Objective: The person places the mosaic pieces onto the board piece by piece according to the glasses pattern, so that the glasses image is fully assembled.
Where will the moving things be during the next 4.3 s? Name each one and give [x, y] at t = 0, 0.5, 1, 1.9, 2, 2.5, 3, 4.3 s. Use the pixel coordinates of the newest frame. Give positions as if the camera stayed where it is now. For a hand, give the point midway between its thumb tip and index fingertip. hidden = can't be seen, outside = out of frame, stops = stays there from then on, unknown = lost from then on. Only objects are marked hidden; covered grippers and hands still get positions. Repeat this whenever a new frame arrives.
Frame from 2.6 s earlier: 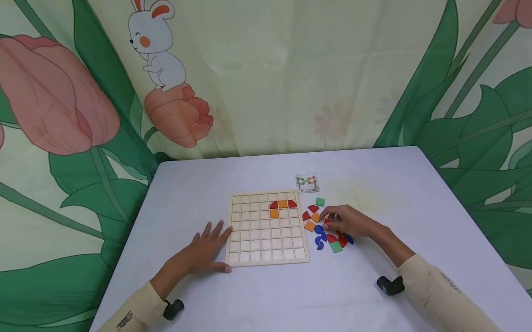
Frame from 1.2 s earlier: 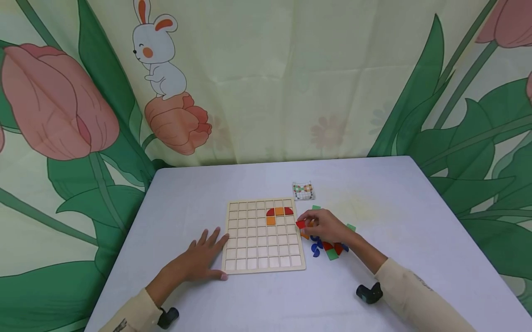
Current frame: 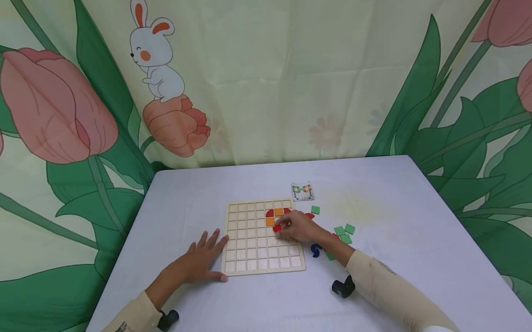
right hand: [277, 234] [275, 234] [276, 233] [276, 233] [276, 233] [286, 228] [313, 216] [315, 226]

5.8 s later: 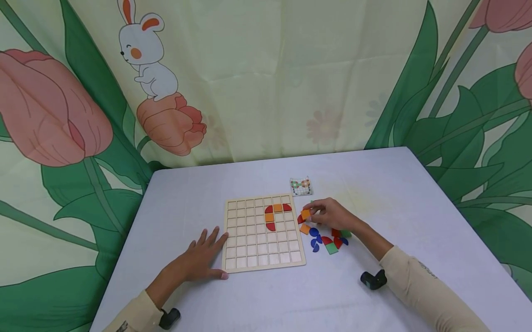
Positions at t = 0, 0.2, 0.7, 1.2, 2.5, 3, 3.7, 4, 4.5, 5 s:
orange square tile: [306, 215] [305, 215] [300, 216] [289, 219] [280, 227] stops
right hand: [308, 215] [307, 215] [301, 216] [292, 220] [283, 229] [290, 221] [311, 206] [310, 209] [310, 214] [311, 216]

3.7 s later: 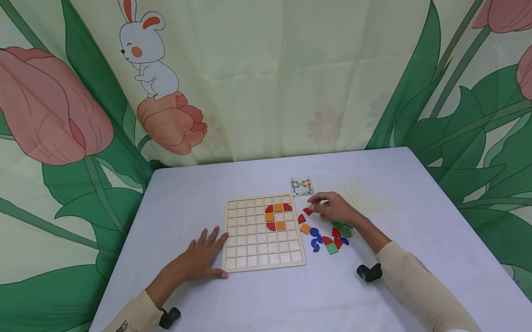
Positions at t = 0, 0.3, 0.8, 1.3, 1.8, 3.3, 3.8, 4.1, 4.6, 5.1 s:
red quarter-circle tile: [308, 211] [308, 211] [310, 213] [311, 211] [309, 210] [294, 222] [291, 223] stops
right hand: [311, 206] [310, 209] [310, 214] [312, 216] [307, 216] [295, 224] [291, 224] stops

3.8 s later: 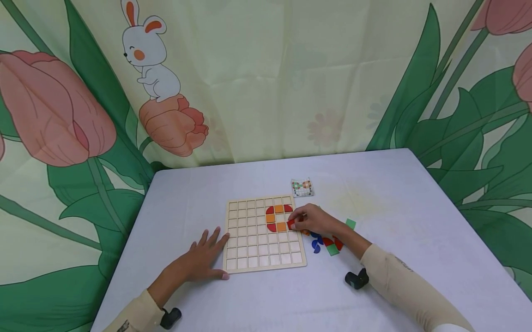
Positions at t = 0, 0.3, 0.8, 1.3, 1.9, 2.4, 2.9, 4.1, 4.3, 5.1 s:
orange square tile: [307, 231] [307, 231] [307, 231] [307, 231] [307, 231] [307, 231] [305, 229] [304, 227] [303, 224] [300, 220]
right hand: [292, 225] [291, 225] [291, 228] [291, 228] [297, 219] [307, 227] [306, 230] [305, 226] [305, 225] [301, 221]

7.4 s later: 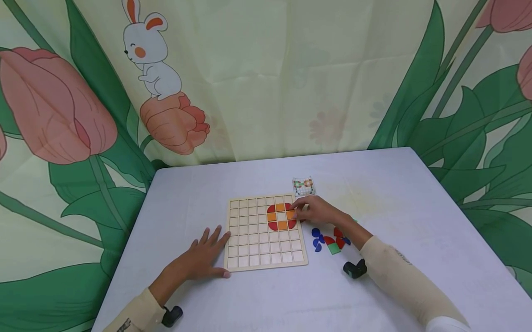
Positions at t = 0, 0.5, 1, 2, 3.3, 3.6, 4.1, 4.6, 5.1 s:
blue semicircle tile: [316, 231] [316, 231] [316, 231] [316, 232] [310, 222] [306, 223] [300, 227] [294, 230] [293, 232]
right hand: [295, 215] [313, 221] [313, 226] [316, 234] [309, 228] [306, 227] [300, 230] [294, 234] [294, 235]

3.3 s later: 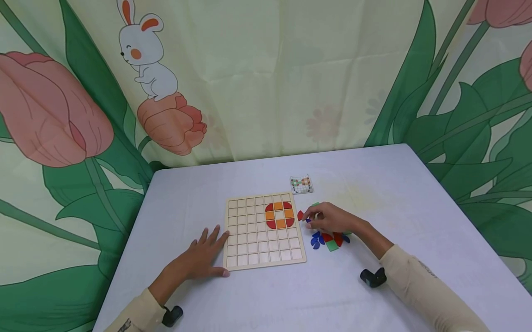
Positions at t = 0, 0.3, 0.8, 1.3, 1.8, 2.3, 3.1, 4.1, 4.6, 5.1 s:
blue semicircle tile: [308, 219] [304, 221] [298, 225] [292, 229] [292, 231] stops
right hand: [307, 226] [305, 225] [299, 228] [293, 232] [292, 233] [298, 231] [294, 233] [319, 235] [317, 237] [320, 231]

